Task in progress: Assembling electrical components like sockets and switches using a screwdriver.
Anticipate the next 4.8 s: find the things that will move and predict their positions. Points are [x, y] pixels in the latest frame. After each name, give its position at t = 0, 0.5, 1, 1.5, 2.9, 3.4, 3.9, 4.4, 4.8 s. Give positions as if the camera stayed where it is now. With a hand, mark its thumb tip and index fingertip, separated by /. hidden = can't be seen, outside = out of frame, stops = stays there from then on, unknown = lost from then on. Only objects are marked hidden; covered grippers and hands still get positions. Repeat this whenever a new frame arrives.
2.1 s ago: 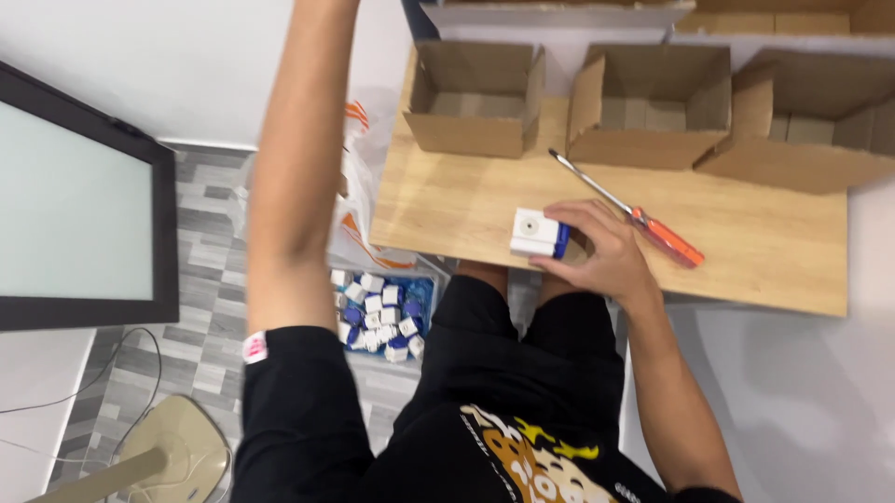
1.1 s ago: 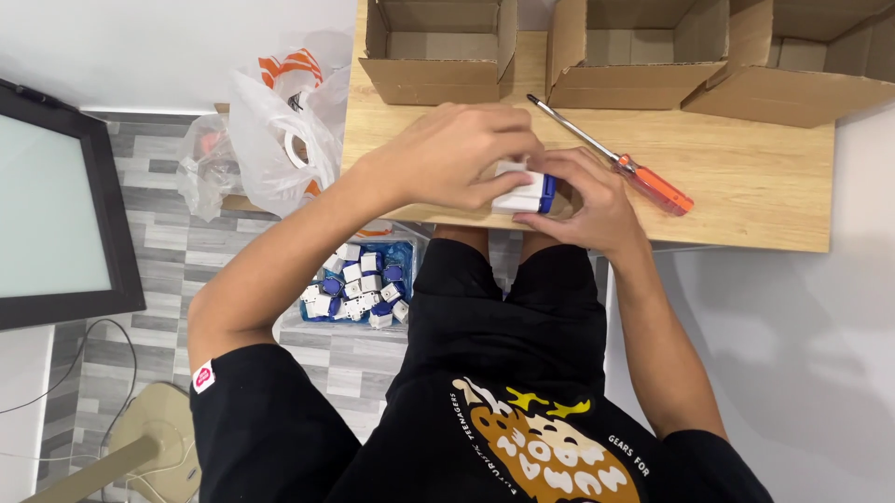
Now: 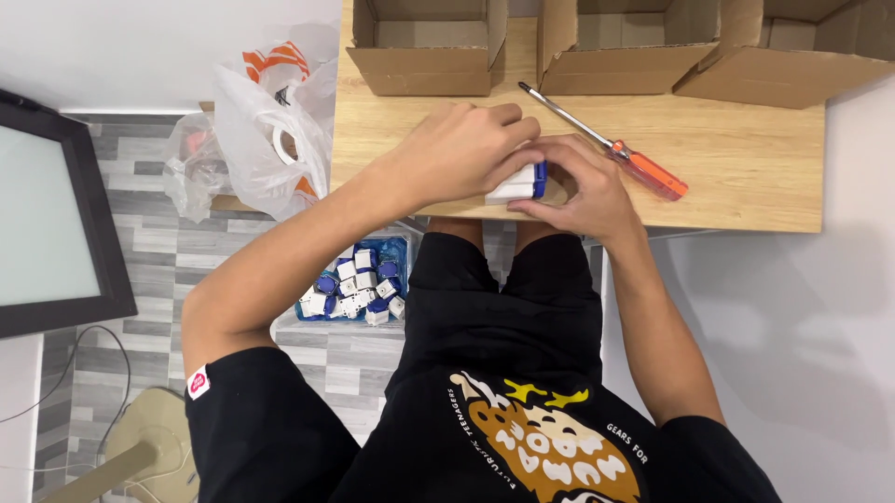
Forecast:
small white threaded plug: hidden hidden hidden hidden outside outside [653, 40] [598, 136] [543, 170]
left hand: [527, 164]/[529, 149] [523, 157]/[517, 148] [492, 180]/[518, 180] [533, 160]/[524, 143] [662, 18]/outside [682, 13]/outside [679, 87]/[694, 21] [609, 157]/[615, 122] [535, 184]/[558, 152]

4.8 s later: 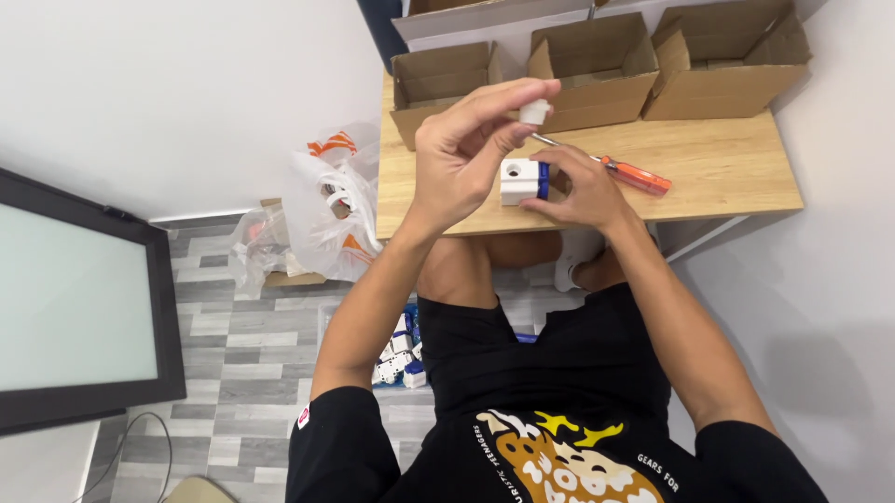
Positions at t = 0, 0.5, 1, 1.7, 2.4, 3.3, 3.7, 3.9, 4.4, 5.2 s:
white and blue socket: [523, 182] [527, 181] [528, 180] [531, 176] [537, 168] [528, 169] [524, 168] stops
orange-handled screwdriver: [598, 161] [598, 161] [598, 161] [598, 161] [598, 161] [600, 156] [629, 169] [688, 186] [668, 218] [660, 215]
small white threaded plug: [534, 112] [543, 114] [557, 71] [582, 50] [570, 58] hidden hidden hidden hidden hidden
left hand: [531, 124]/[539, 90] [536, 121]/[552, 99] [558, 94]/[564, 66] [587, 61]/[588, 37] [532, 150]/[529, 133] [553, 192]/[545, 149] [548, 185]/[542, 149] stops
right hand: [524, 202]/[533, 158] [527, 203]/[535, 158] [527, 202]/[537, 159] [529, 197]/[539, 157] [533, 196]/[539, 154] [609, 185]/[624, 156] [651, 182]/[667, 170] [718, 194]/[743, 188] [716, 219]/[737, 212] [707, 214]/[727, 206]

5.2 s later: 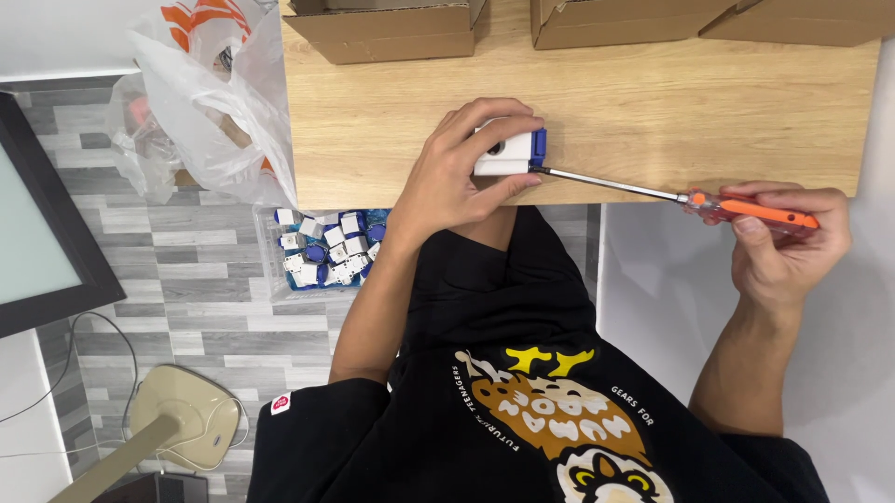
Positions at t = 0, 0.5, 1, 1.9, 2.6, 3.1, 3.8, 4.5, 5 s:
orange-handled screwdriver: [682, 198] [681, 191] [673, 199] [666, 204] [671, 200] [663, 203] [665, 197] [665, 200] [658, 204]
left hand: [541, 175]/[541, 125] [541, 186]/[543, 129] [540, 190]/[543, 136] [539, 193]/[541, 140] [539, 194]/[541, 139] [536, 196]/[541, 138] [545, 186]/[551, 131] [548, 187]/[553, 130] [541, 190]/[543, 133]
right hand: [745, 214]/[773, 202] [754, 201]/[767, 188] [748, 208]/[755, 199] [716, 231]/[740, 216] [723, 218]/[730, 196] [720, 220]/[724, 188] [705, 220]/[729, 212] [712, 218]/[728, 198] [734, 205]/[716, 196]

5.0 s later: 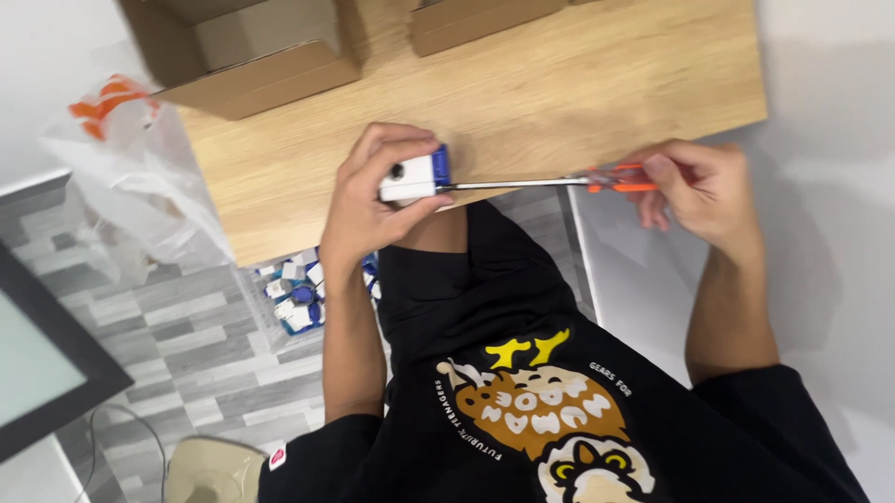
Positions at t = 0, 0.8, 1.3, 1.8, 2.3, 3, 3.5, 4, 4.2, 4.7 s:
white and blue socket: [414, 173] [408, 181] [407, 182] [407, 182] [404, 183] [407, 185] [406, 185] [398, 186] [383, 195] [383, 195]
orange-handled screwdriver: [579, 180] [586, 184] [595, 180] [592, 185] [591, 179] [602, 174] [591, 186] [628, 173] [587, 188] [545, 198]
small metal screw: hidden hidden hidden hidden hidden hidden hidden [503, 155] [473, 160] hidden
left hand: [454, 199]/[436, 146] [455, 206]/[437, 150] [454, 206]/[436, 152] [454, 205]/[436, 152] [453, 205]/[435, 152] [455, 207]/[438, 153] [454, 207]/[436, 152] [445, 206]/[417, 148] [408, 223]/[396, 173] [394, 206]/[403, 185]
right hand: [645, 165]/[630, 160] [652, 158]/[630, 171] [640, 196]/[653, 177] [651, 173]/[640, 173] [634, 200]/[645, 180] [646, 187]/[662, 170] [655, 171]/[639, 171] [682, 184]/[680, 169] [645, 198]/[638, 185] [603, 205]/[589, 191]

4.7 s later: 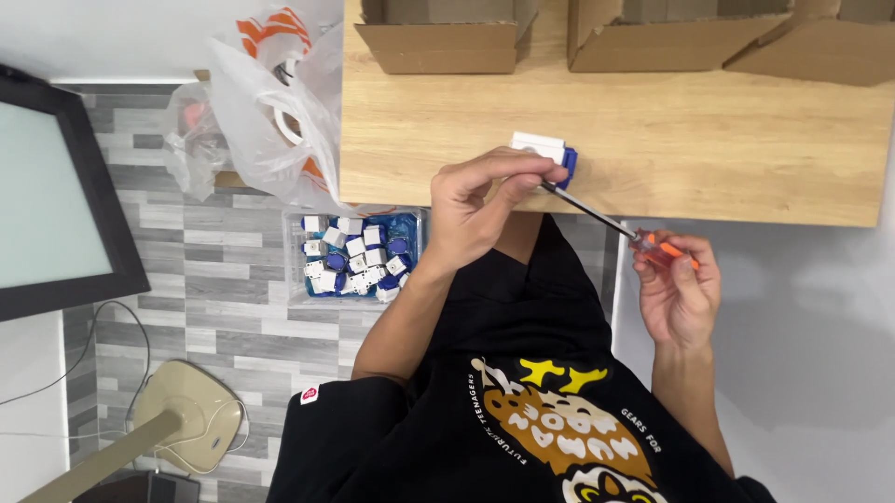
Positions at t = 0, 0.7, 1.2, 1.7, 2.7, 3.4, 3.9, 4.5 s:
white and blue socket: [544, 158] [544, 158] [545, 144] [533, 139] [524, 148] stops
orange-handled screwdriver: [629, 233] [671, 209] [649, 234] [613, 259] [603, 262] [612, 254] stops
left hand: [542, 178]/[559, 161] [488, 54]/[480, 19] [546, 182]/[544, 111] [559, 178]/[551, 114] [548, 179]/[543, 129] [554, 178]/[546, 122] stops
right hand: [686, 256]/[675, 239] [691, 267]/[686, 244] [665, 288]/[657, 243] [638, 298]/[628, 264] [629, 296]/[612, 264] [624, 293]/[631, 265] [646, 293]/[629, 265] [664, 288]/[631, 269]

